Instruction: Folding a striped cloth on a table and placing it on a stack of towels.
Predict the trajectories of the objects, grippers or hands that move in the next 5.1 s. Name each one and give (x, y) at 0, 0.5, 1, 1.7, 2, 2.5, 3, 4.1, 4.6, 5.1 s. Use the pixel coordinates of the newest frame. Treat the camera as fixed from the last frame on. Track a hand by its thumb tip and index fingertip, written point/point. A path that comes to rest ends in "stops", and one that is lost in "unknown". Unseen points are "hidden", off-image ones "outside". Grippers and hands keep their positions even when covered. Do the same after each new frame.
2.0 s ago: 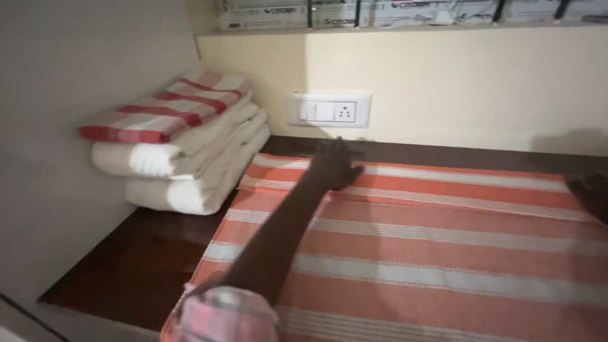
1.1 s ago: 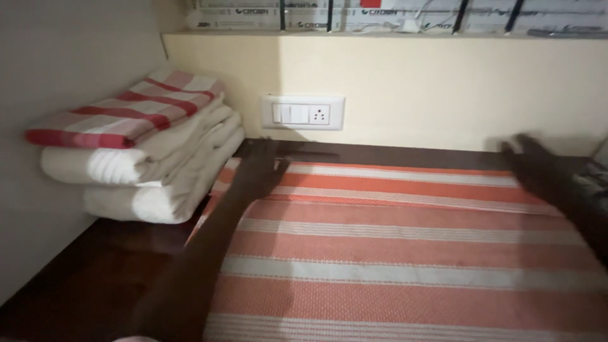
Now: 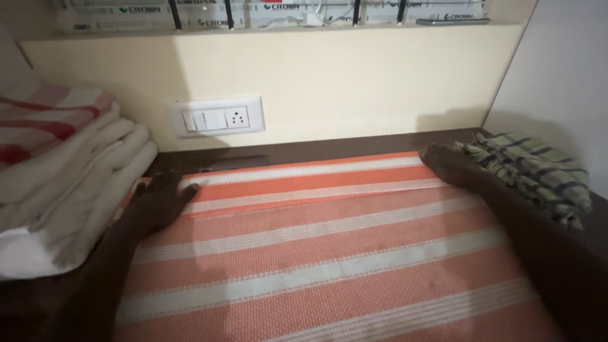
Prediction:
orange and white striped cloth: (318, 252) (323, 216) (314, 198) (307, 236) (309, 240) (320, 247) stops
left hand: (193, 193)/(180, 177) (177, 197)/(182, 174) (178, 159)/(170, 147) (140, 183)/(143, 178) (149, 211)/(150, 206) (138, 225)/(133, 195) (141, 222)/(125, 196) (214, 198)/(194, 181) (254, 189)/(241, 172) (198, 193)/(175, 183)
right hand: (427, 159)/(425, 157) (435, 170)/(431, 157) (417, 139)/(426, 120) (450, 163)/(437, 152) (463, 175)/(435, 155) (483, 174)/(461, 148) (471, 173)/(475, 168) (418, 167)/(422, 172) (428, 162)/(434, 152) (433, 162)/(438, 158)

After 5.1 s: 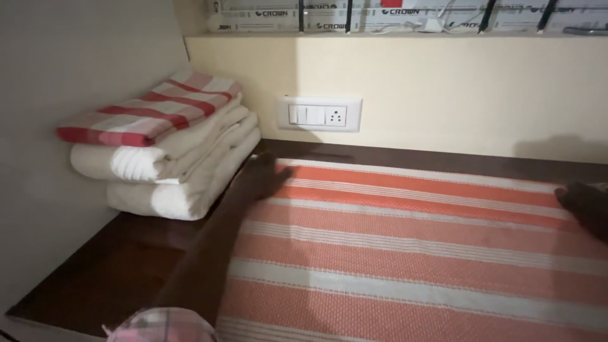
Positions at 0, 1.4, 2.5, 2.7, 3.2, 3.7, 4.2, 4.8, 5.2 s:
orange and white striped cloth: (409, 256) (409, 256) (411, 211) (405, 220) (407, 216) (413, 232) (407, 218) (406, 212) (406, 212)
left hand: (293, 171)/(275, 159) (288, 171)/(281, 154) (272, 134)/(271, 128) (265, 143)/(265, 138) (257, 165)/(254, 166) (285, 166)/(294, 154) (280, 162)/(298, 142) (352, 161)/(346, 142) (336, 168)/(322, 147)
right hand: (563, 191)/(571, 188) (549, 185)/(555, 172) (567, 162)/(572, 147) (581, 181)/(583, 162) (586, 197)/(580, 183) (567, 172)/(554, 160) (534, 180)/(537, 173) (416, 154)/(420, 141) (409, 169)/(418, 173)

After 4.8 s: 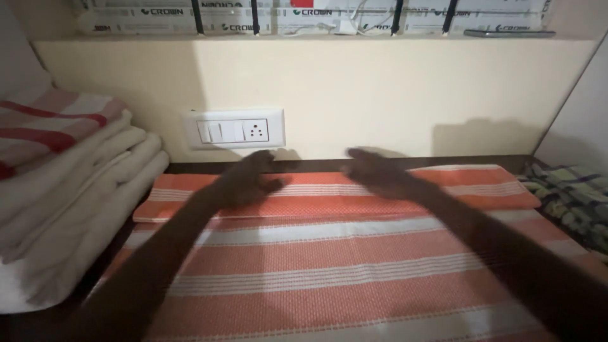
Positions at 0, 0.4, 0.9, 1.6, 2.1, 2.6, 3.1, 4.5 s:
orange and white striped cloth: (342, 256) (342, 256) (342, 256) (328, 284) (332, 267) stops
left hand: (276, 186)/(269, 163) (256, 199)/(239, 172) (207, 224)/(198, 189) (171, 218)/(176, 205) (192, 196)/(192, 187) (214, 221)/(231, 199) (200, 212)/(196, 184) (240, 171)/(231, 152)
right hand: (348, 172)/(350, 155) (342, 189)/(352, 190) (433, 183)/(439, 188) (452, 183)/(452, 181) (421, 178)/(423, 168) (370, 192)/(371, 186) (459, 187)/(464, 176) (373, 176)/(375, 154)

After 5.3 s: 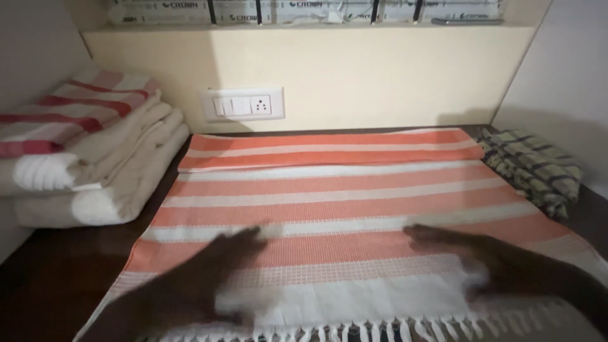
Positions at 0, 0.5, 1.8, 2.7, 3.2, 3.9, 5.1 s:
orange and white striped cloth: (337, 228) (336, 234) (331, 250) (334, 245) stops
left hand: (246, 305)/(259, 236) outside/(210, 327) (106, 331)/(124, 268) (292, 225)/(282, 192) (242, 240)/(238, 206) (200, 320)/(221, 279) (244, 189)/(242, 166)
right hand: (449, 284)/(412, 239) (489, 297)/(477, 287) (529, 252)/(499, 227) (399, 204)/(401, 188) (463, 203)/(475, 187) (495, 269)/(482, 230) (451, 181)/(451, 164)

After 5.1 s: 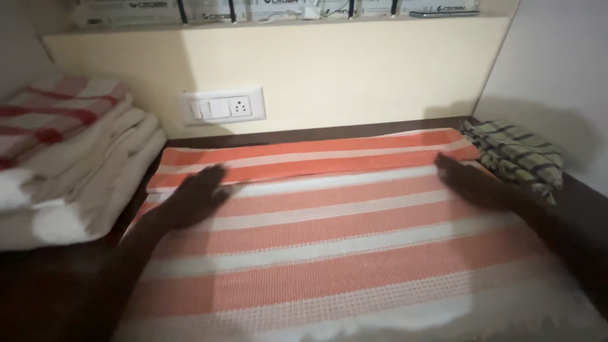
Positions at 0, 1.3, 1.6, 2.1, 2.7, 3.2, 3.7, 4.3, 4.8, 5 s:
orange and white striped cloth: (328, 237) (325, 223) (315, 236) (318, 251) (324, 264) (326, 259) (326, 259) (323, 251) (317, 240) (317, 240)
left hand: (224, 194)/(221, 169) (162, 153)/(157, 145) (129, 166)/(126, 158) (130, 203)/(125, 187) (116, 228)/(129, 206) (217, 195)/(217, 172) (181, 192)/(178, 181) (155, 194)/(156, 183) (261, 166)/(260, 152) (304, 184)/(301, 165)
right hand: (436, 176)/(435, 158) (444, 145)/(437, 129) (468, 158)/(474, 146) (477, 170)/(481, 158) (506, 192)/(490, 186) (397, 174)/(393, 165) (453, 173)/(451, 164) (450, 164)/(453, 147) (365, 148)/(367, 138) (304, 180)/(299, 172)

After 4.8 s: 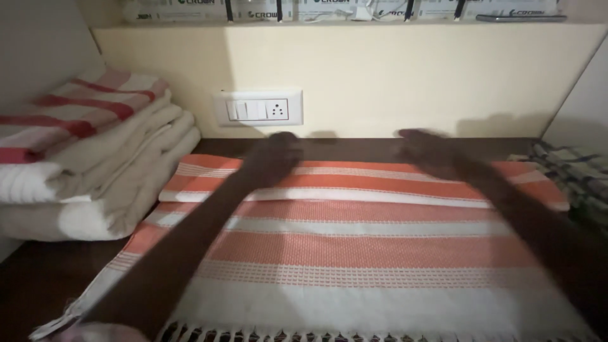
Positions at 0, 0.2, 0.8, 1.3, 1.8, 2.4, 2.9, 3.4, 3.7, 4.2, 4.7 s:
orange and white striped cloth: (361, 247) (361, 247) (361, 247) (361, 247) (361, 247) (361, 247) (361, 247) (361, 247) (361, 247) (361, 247) (338, 214)
left hand: (294, 162)/(294, 149) (334, 183)/(332, 165) (271, 178)/(261, 160) (216, 170)/(205, 154) (242, 170)/(238, 150) (306, 200)/(305, 172) (278, 192)/(284, 170) (242, 178)/(239, 158) (239, 179)/(234, 159) (210, 174)/(207, 155) (216, 168)/(216, 147)
right hand: (399, 153)/(402, 143) (335, 179)/(331, 171) (434, 176)/(439, 177) (467, 172)/(479, 170) (438, 168)/(444, 152) (387, 200)/(378, 174) (453, 182)/(449, 167) (432, 180)/(428, 163) (443, 178)/(439, 165) (463, 179)/(459, 165) (474, 183)/(454, 159)

